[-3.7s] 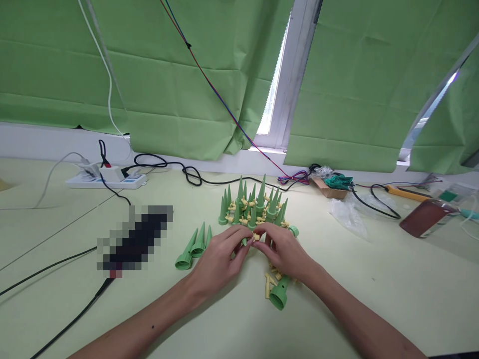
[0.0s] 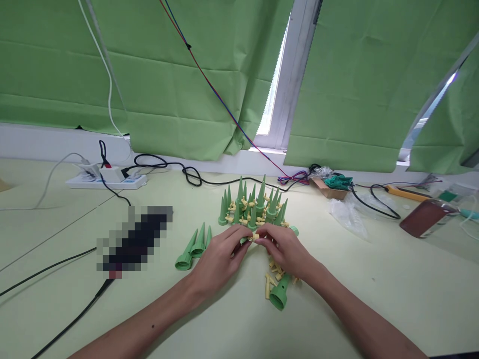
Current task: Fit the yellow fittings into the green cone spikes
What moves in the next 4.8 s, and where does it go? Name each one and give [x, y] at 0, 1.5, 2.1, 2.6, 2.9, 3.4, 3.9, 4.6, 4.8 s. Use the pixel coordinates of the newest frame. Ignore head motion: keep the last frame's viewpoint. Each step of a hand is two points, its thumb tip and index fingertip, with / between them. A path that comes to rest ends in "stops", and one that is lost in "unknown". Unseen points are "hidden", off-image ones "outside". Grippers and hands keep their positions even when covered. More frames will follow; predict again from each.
right hand: [259, 238]/[257, 241] [257, 242]/[253, 240] [256, 241]/[254, 244] [256, 241]/[257, 247] [256, 242]/[259, 249] [256, 243]/[254, 242] [257, 243]/[258, 247] [257, 244]/[259, 251] [256, 243]/[260, 252]

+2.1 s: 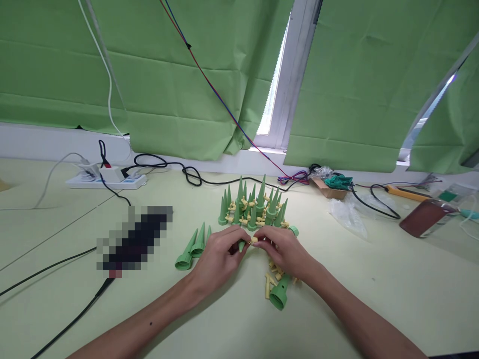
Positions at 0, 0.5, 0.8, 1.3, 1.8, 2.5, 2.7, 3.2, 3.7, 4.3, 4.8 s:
right hand: [256, 241]/[254, 244] [256, 241]/[257, 247] [256, 241]/[259, 249] [256, 242]/[254, 242] [257, 243]/[258, 247] [257, 244]/[259, 251] [256, 243]/[260, 251] [256, 244]/[262, 253] stops

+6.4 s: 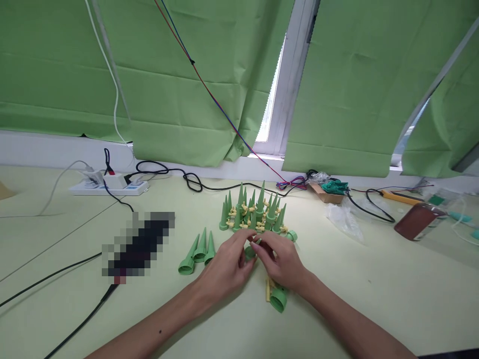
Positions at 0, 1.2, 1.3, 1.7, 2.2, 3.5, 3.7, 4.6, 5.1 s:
green cone spike: [249, 250] [228, 197] [225, 194] [223, 207] stops
small yellow fitting: [256, 240] [234, 203] [231, 202] hidden hidden [233, 212] stops
green cone spike: hidden [226, 257] [226, 257] [226, 257] [226, 257] [247, 245] [247, 246] [249, 245] [244, 245]
left hand: [249, 257]/[258, 239] [270, 286]/[257, 305] [271, 285]/[257, 304] [269, 284]/[256, 301] [269, 283]/[255, 299] [263, 265]/[262, 276] [248, 245]/[251, 236] [250, 251]/[243, 255] [250, 252]/[246, 254]
right hand: [256, 245]/[252, 247] [229, 178]/[234, 190] [224, 175]/[229, 187] [218, 189]/[225, 199] [224, 190]/[225, 180] [248, 238]/[240, 242] [259, 237]/[245, 230] [269, 224]/[264, 220] [268, 241]/[279, 249]

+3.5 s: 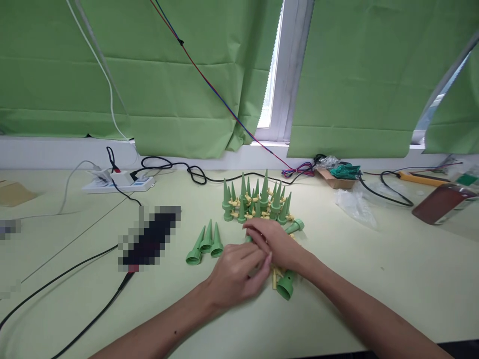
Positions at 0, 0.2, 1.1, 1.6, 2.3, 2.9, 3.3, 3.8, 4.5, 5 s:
small yellow fitting: hidden hidden hidden hidden hidden [265, 243] [261, 230] [256, 236] [255, 231] [255, 230]
left hand: [266, 258]/[266, 269] [251, 238]/[253, 228] [253, 243]/[247, 247] [254, 244]/[250, 246] [254, 239]/[245, 247] [253, 236]/[245, 245] [254, 235]/[239, 239] [254, 241]/[256, 241] [250, 237]/[255, 230] [251, 238]/[256, 230]
right hand: [251, 231]/[242, 235] [262, 229]/[247, 223] [272, 215]/[266, 211] [272, 232]/[284, 240] [276, 258]/[279, 256] [264, 236]/[270, 241] [262, 225]/[265, 231] [262, 231]/[260, 235] [262, 231]/[259, 232] [259, 231]/[257, 236]

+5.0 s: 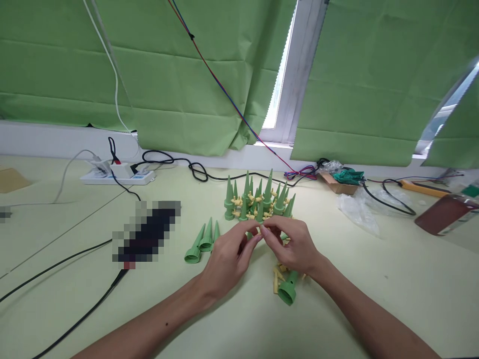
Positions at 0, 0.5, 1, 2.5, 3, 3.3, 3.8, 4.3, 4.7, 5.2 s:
green cone spike: [249, 236] [249, 236] [249, 236] [246, 228] [246, 229] [247, 230] [249, 229] [252, 228] [255, 227] [257, 234]
small yellow fitting: [260, 229] [259, 230] [264, 220] [254, 228] [254, 228] [254, 228] [258, 229] [261, 224] stops
left hand: [256, 237]/[261, 229] [257, 238]/[258, 227] [257, 241]/[253, 215] [252, 224]/[246, 229] [253, 224]/[248, 229] [253, 224]/[251, 229] [255, 232]/[255, 235] [256, 236]/[262, 226] [247, 221]/[246, 216] [253, 224]/[252, 220]
right hand: [265, 230]/[262, 235] [266, 228]/[264, 236] [268, 220]/[268, 229] [259, 228]/[257, 235] [258, 228]/[257, 236] [259, 226]/[259, 238] [257, 226]/[267, 242] [259, 219]/[269, 236] [264, 215]/[269, 230] [263, 217]/[268, 232]

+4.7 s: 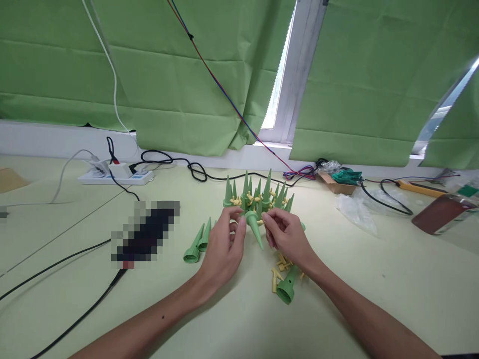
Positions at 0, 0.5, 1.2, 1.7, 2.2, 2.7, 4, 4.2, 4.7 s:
left hand: [246, 220]/[245, 215] [252, 223]/[251, 219] [253, 235]/[257, 221] [251, 233]/[251, 216] [246, 218]/[248, 248] [254, 220]/[253, 239] [252, 235]/[262, 229] [254, 230]/[249, 221] [259, 224]/[251, 244]

